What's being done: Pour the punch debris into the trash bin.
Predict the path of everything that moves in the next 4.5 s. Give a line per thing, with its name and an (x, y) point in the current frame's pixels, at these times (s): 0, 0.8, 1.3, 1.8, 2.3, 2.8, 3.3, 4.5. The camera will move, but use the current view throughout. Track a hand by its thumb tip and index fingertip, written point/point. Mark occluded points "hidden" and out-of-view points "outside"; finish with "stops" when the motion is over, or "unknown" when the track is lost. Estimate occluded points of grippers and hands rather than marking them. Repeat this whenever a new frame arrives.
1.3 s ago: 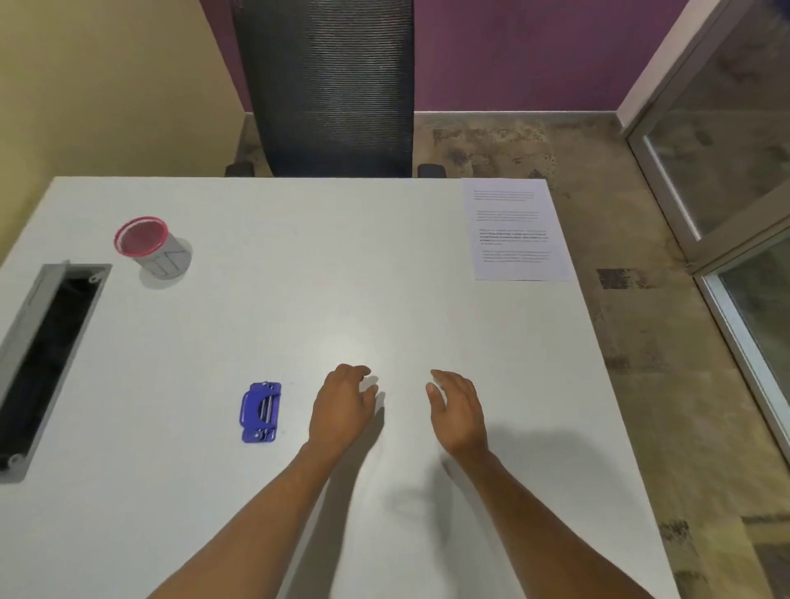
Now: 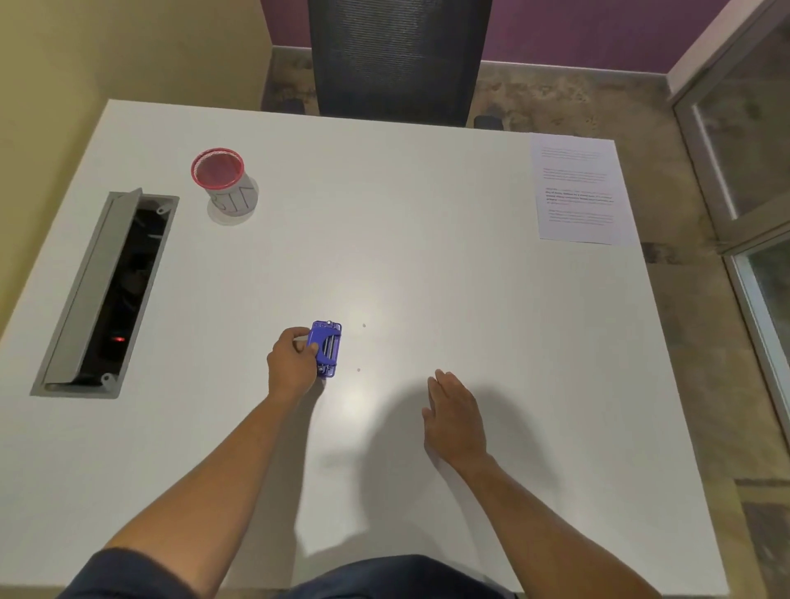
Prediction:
tiny white paper dot: (359, 369) hidden hidden hidden (434, 380) (441, 379) (441, 378) (427, 371)
left hand: (309, 346)/(309, 335) (348, 388)/(351, 391) (333, 397)/(348, 391) (404, 370)/(417, 371) (403, 352)/(413, 353) (352, 325)/(353, 329) (352, 332)/(359, 340) (419, 353)/(430, 359)
right hand: (426, 409)/(432, 378) (429, 362)/(412, 376) (438, 366)/(419, 376) (433, 355)/(404, 362) (437, 343)/(408, 343) (440, 341)/(413, 344) (439, 340)/(412, 343) (438, 337)/(406, 336)

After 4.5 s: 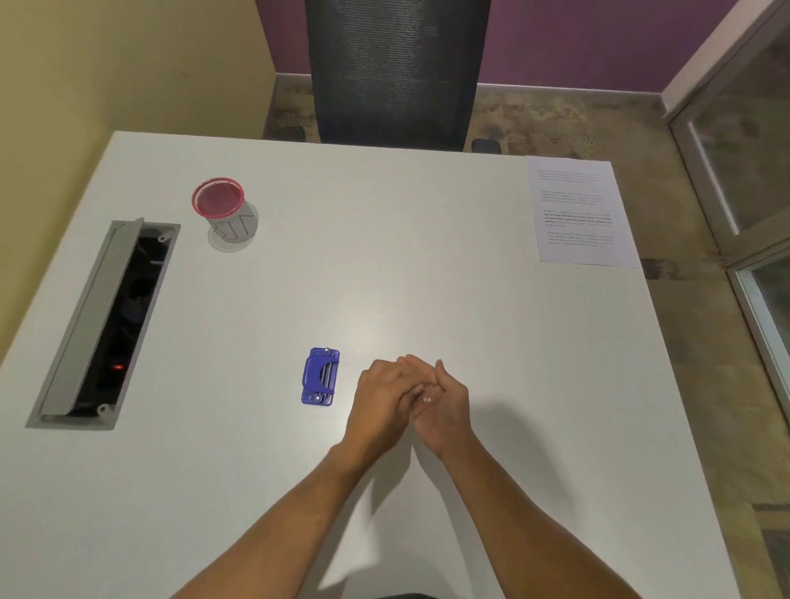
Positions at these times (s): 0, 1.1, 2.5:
blue hole punch: (321, 377) (312, 376) (216, 279)
tiny white paper dot: (427, 399) (368, 367) hidden
left hand: (418, 383)/(429, 389) (306, 384)/(308, 384) (214, 286)/(220, 278)
right hand: (437, 365)/(405, 364) (372, 330)/(344, 334) (194, 135)/(196, 141)

